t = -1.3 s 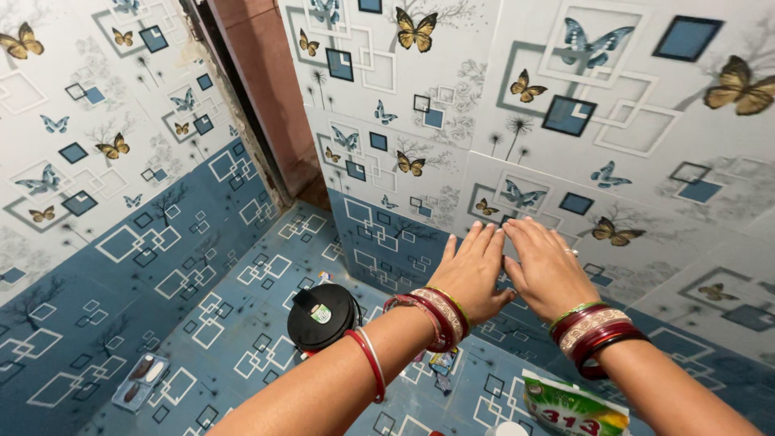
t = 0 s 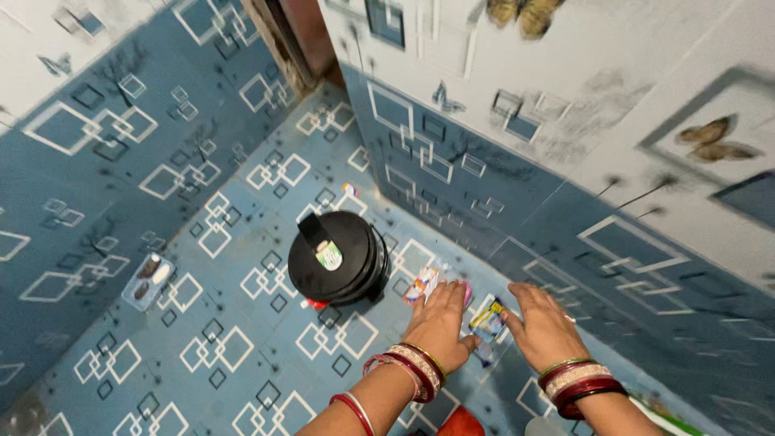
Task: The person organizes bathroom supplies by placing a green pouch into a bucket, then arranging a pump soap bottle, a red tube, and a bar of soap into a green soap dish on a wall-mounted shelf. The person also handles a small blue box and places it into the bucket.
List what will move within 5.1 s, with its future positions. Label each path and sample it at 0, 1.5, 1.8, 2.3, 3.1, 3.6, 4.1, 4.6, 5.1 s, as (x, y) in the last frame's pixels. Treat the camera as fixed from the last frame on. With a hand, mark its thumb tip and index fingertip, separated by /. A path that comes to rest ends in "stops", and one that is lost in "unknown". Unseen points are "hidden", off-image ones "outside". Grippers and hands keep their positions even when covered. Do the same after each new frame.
pink soap wrapper: (466, 294) (454, 303) (453, 304) (456, 317) (486, 331) (495, 345) (498, 341) (497, 340) (498, 334)
left hand: (476, 344)/(459, 284) (443, 353)/(435, 325) (444, 350)/(436, 322) (447, 327)/(438, 307) (465, 333)/(455, 306) (478, 343)/(486, 334) (474, 335)/(482, 329) (475, 336)/(479, 317) (473, 328)/(470, 305)
right hand: (505, 314)/(513, 286) (447, 327)/(452, 290) (450, 322)/(453, 296) (449, 330)/(464, 301) (504, 333)/(506, 318) (509, 343)/(507, 331) (516, 340)/(513, 336) (513, 340)/(512, 326) (514, 335)/(515, 325)

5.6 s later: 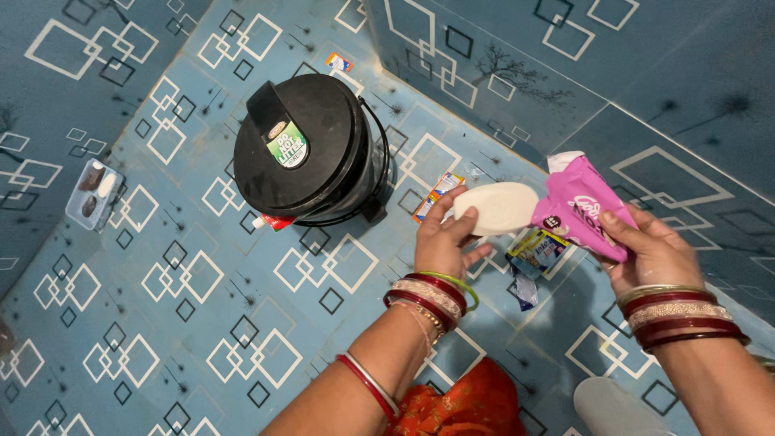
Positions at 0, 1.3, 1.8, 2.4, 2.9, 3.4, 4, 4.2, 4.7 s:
pink soap wrapper: (581, 207) (366, 138) hidden hidden hidden hidden hidden hidden hidden
white soap bar: (496, 208) (298, 195) (322, 218) (418, 110) hidden hidden hidden hidden hidden
black lidded dustbin: (309, 149) (250, 119) (197, 123) (197, 123) (197, 123) hidden hidden hidden hidden
left hand: (472, 211)/(464, 191) (255, 186)/(289, 165) (285, 209)/(305, 189) (378, 95)/(393, 73) unknown
right hand: (611, 214)/(614, 202) (373, 160)/(403, 135) (397, 171)/(412, 150) (459, 79)/(449, 42) unknown

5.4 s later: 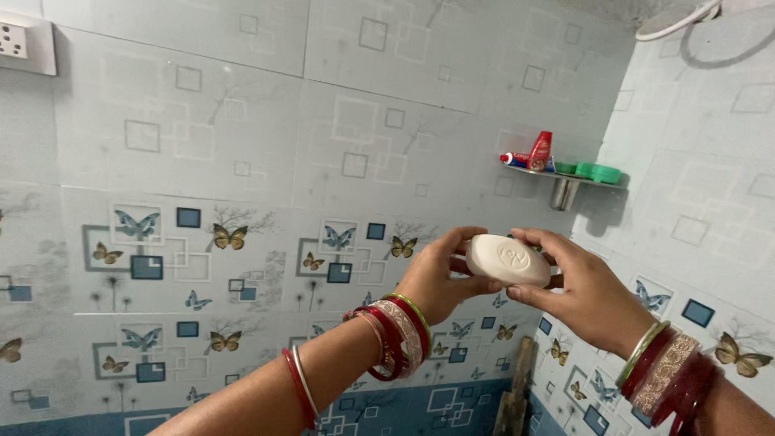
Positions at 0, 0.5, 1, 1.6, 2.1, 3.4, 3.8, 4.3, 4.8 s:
white soap bar: (509, 260) (537, 241) (541, 227) (564, 213) (560, 216) (531, 244) (509, 244) (483, 245) (458, 246)
green plastic soap case: (599, 173) (599, 173) (599, 173) (599, 173) (605, 173) (563, 217) (519, 236) (493, 246) (503, 236)
left hand: (499, 290)/(483, 234) (529, 262)/(519, 214) (532, 222)/(527, 210) (556, 208)/(544, 195) (555, 203)/(542, 196) (536, 212)/(525, 235) (504, 222)/(484, 250) (490, 229)/(474, 253) (503, 250)/(468, 257)
right hand: (503, 288)/(512, 232) (525, 263)/(537, 218) (536, 240)/(549, 202) (614, 189)/(627, 176) (603, 181)/(622, 171) (564, 256)/(576, 208) (515, 275)/(528, 229) (513, 245)/(510, 244) (527, 234)/(520, 241)

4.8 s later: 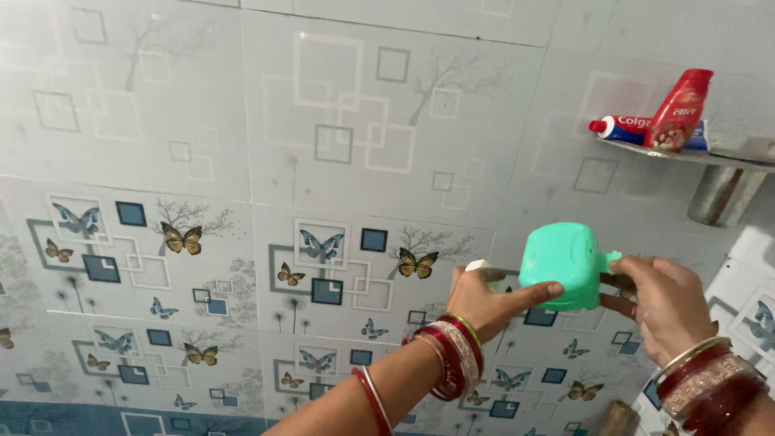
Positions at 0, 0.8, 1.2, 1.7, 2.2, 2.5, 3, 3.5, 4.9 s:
white soap bar: (482, 270) (468, 266) (458, 287) (472, 300) (492, 310) (595, 305) (585, 261) (596, 257) (593, 275)
green plastic soap case: (562, 266) (527, 261) (505, 265) (506, 271) (519, 277) (481, 266) (494, 273) (483, 192) (462, 218)
left hand: (558, 294)/(505, 286) (527, 276)/(499, 278) (465, 233)/(472, 250) (475, 240)/(477, 260) (493, 237)/(485, 257) (469, 230)/(466, 244) (471, 232)/(471, 248) (496, 238)/(441, 183) (459, 219)/(434, 212)
right hand: (624, 257)/(610, 266) (576, 270)/(562, 278) (566, 292)/(559, 292) (525, 321)/(512, 312) (536, 313)/(517, 309) (609, 310)/(615, 297) (607, 257)/(617, 241) (618, 256)/(627, 238) (617, 276)/(623, 263)

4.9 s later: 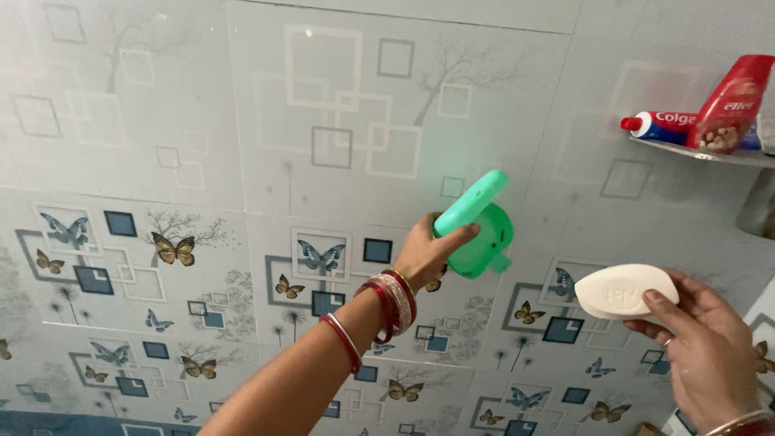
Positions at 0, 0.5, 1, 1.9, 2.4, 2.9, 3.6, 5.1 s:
white soap bar: (626, 292) (614, 297) (613, 300) (616, 305) (608, 283) (551, 276) (533, 312) hidden
green plastic soap case: (477, 228) (475, 291) (408, 239) (443, 185) (490, 252) (512, 282) (531, 296) (595, 315)
left hand: (474, 230)/(446, 221) (449, 260)/(443, 255) (421, 245)/(435, 236) (416, 196)/(441, 168) (464, 249)/(469, 246) (486, 276)/(493, 275) (502, 292)/(507, 289) (572, 310)/(569, 284)
right hand: (655, 294)/(661, 279) (643, 295)/(647, 281) (640, 300)/(646, 286) (643, 306)/(651, 292) (639, 286)/(646, 270) (573, 269)/(587, 247) (576, 282)/(581, 279) (632, 314)/(624, 294)

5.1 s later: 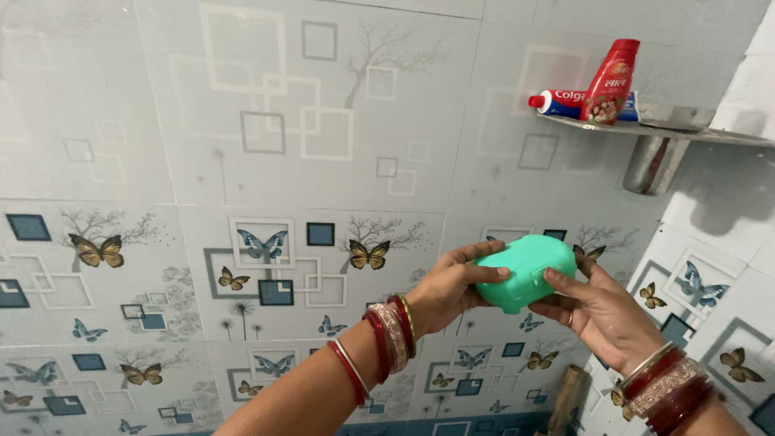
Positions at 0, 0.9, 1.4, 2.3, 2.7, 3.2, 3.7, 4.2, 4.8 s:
green plastic soap case: (524, 272) (635, 192) outside (745, 114) (732, 110) (747, 105) (754, 92) (754, 92) hidden
left hand: (504, 270)/(503, 249) (633, 220)/(601, 162) (659, 184)/(642, 116) (611, 217)/(634, 125) (608, 218)/(635, 124) (628, 214)/(638, 127) (575, 219)/(581, 163) (508, 309)/(510, 236) outside/(365, 388)
right hand: (554, 269)/(549, 253) (699, 172)/(658, 181) outside outside (767, 108)/outside (766, 122)/outside (720, 178)/(762, 154) (650, 276)/(693, 244) outside/(554, 399)

